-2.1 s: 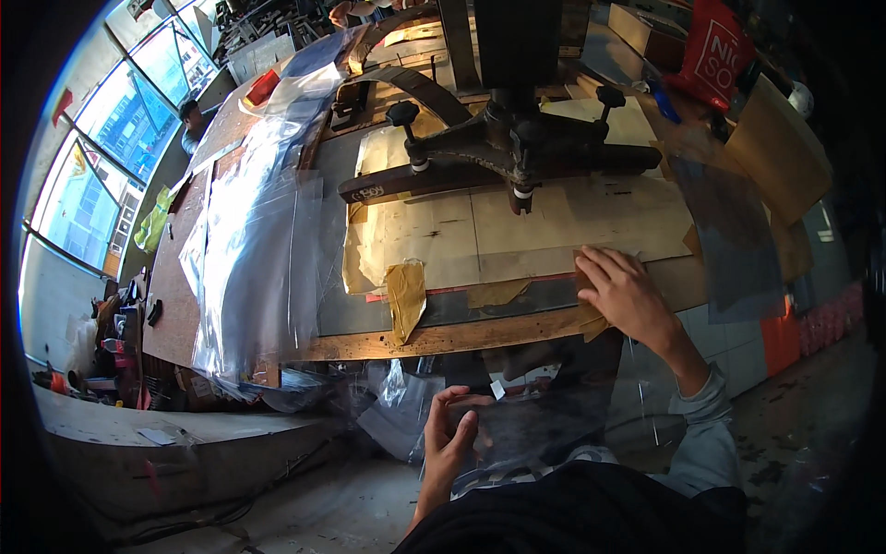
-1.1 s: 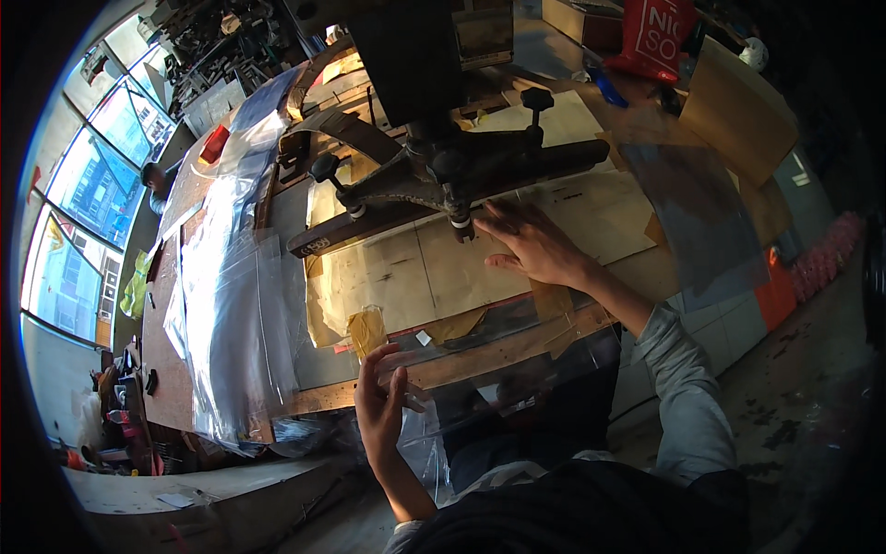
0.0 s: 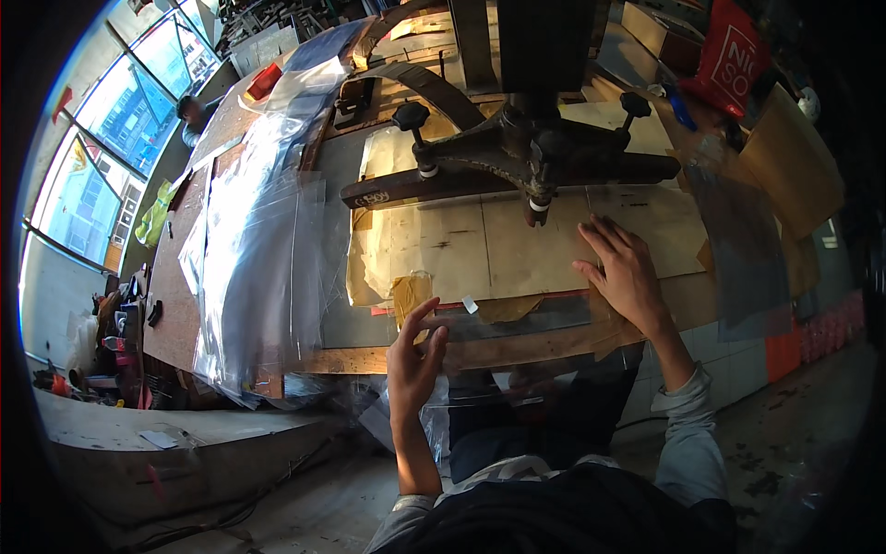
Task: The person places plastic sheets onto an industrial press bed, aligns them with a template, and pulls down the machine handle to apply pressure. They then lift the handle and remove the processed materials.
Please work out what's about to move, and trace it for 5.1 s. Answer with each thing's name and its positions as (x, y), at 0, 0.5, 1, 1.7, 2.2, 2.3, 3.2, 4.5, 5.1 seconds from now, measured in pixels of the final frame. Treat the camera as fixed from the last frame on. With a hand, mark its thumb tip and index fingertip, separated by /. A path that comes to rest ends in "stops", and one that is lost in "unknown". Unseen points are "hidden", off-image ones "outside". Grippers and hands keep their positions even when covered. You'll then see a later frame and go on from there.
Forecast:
clear plastic sheet with small white label: (516, 281) (519, 272) (516, 274) (518, 269) (518, 271) (518, 269) (519, 271) (577, 235) (540, 377)
left hand: (445, 332)/(435, 304) (442, 320)/(428, 294) (443, 321)/(429, 297) (445, 325)/(431, 301) (437, 325)/(427, 306) (436, 324)/(426, 307) (438, 322)/(430, 302) (439, 280)/(372, 226) (428, 406)/(434, 387)
right hand: (577, 266)/(586, 226) (575, 257)/(586, 220) (575, 258)/(585, 220) (591, 310)/(609, 263) (588, 322)/(600, 291) (588, 322)/(600, 291) (586, 319)/(598, 287) (773, 216)/(766, 191) (634, 461)/(633, 433)

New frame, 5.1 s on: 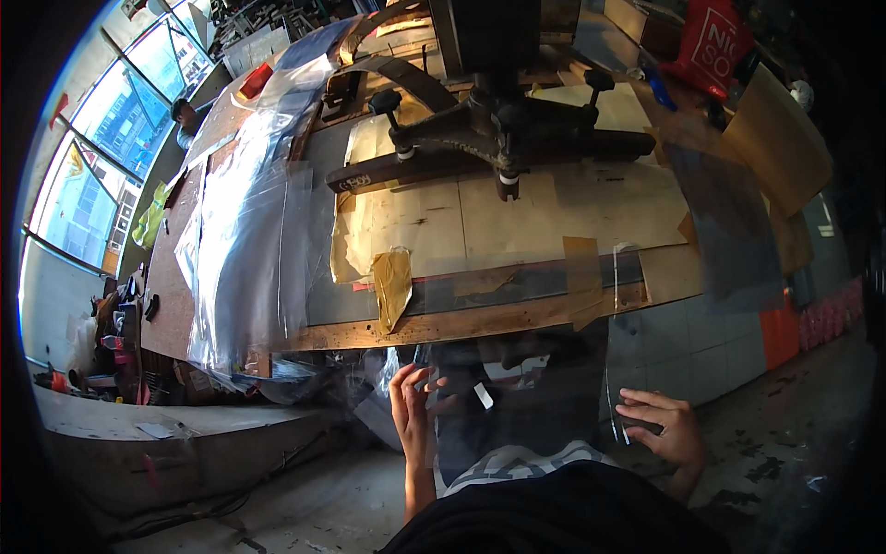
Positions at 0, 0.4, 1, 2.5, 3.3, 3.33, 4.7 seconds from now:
clear plastic sheet with small white label: (521, 353) (525, 356) (516, 362) (571, 116) (527, 103) (526, 102) (491, 98)
left hand: (410, 384)/(417, 366) (436, 365)/(450, 359) (443, 378)/(439, 367) (374, 30)/(401, 32) (303, 38)/(320, 57) (299, 34)/(316, 60) (265, 33)/(275, 26)
right hand: (623, 439)/(619, 410) (626, 446)/(621, 411) (620, 458)/(609, 421) (804, 137)/(782, 108) (783, 92)/(752, 84) (784, 89)/(754, 82) (731, 26)/(695, 22)

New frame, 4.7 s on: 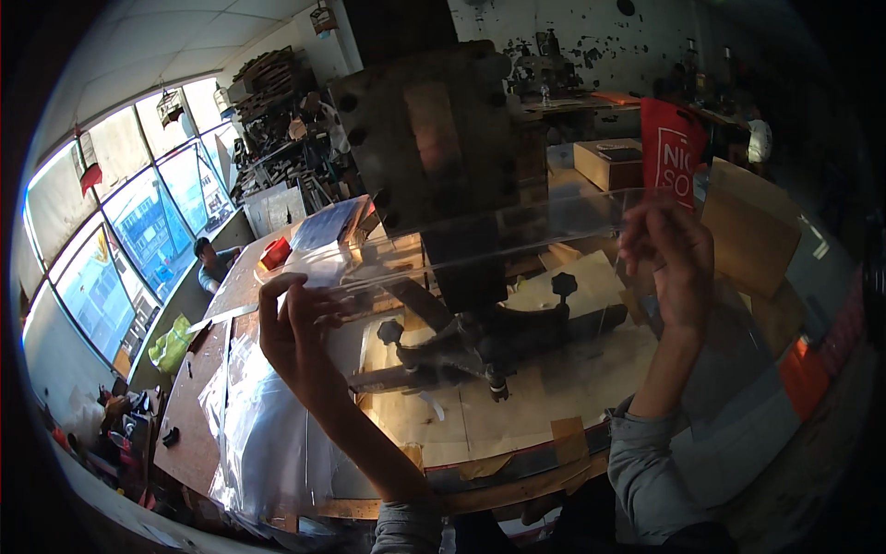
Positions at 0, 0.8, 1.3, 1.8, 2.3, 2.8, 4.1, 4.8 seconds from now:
clear plastic sheet with small white label: (478, 305) (515, 313) (480, 361) (281, 429) hidden hidden hidden hidden
left hand: (292, 288)/(298, 272) (347, 283)/(353, 268) (347, 422)/(329, 403) (208, 395)/(189, 389) (450, 487)/(437, 469) (444, 500)/(442, 491) stops
right hand: (660, 207)/(630, 215) (678, 193)/(654, 193) (637, 215)/(607, 210) (563, 439)/(559, 417) (674, 323)/(672, 314) (649, 317)/(643, 300) (673, 305)/(672, 291) (727, 301)/(740, 304)

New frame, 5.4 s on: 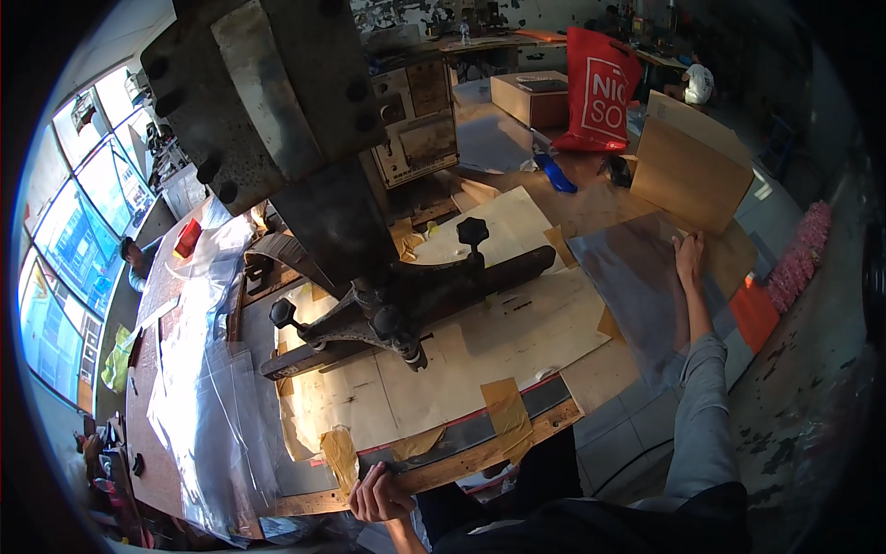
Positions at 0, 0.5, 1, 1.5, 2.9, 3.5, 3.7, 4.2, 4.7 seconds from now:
stack of translucent plastic sheets: (644, 291) (647, 298) (659, 297) (727, 250) (649, 302) stops
clear plastic sheet: hidden hidden hidden hidden hidden hidden hidden (645, 293) (792, 308)
left hand: (385, 483)/(387, 473) (387, 482)/(387, 472) (385, 479)/(389, 469) (388, 472)/(392, 463) (387, 483)/(390, 472) (383, 485)/(385, 472) (379, 487)/(378, 473) (382, 482)/(384, 470) (473, 460)/(480, 454)
right hand: (674, 236)/(684, 235) (708, 283)/(721, 275) (727, 310)/(723, 310) (810, 284)/(807, 275) (577, 255)/(567, 235) (576, 256)/(563, 236) (573, 255)/(560, 241) (604, 247)/(600, 242) (856, 232)/(857, 230)

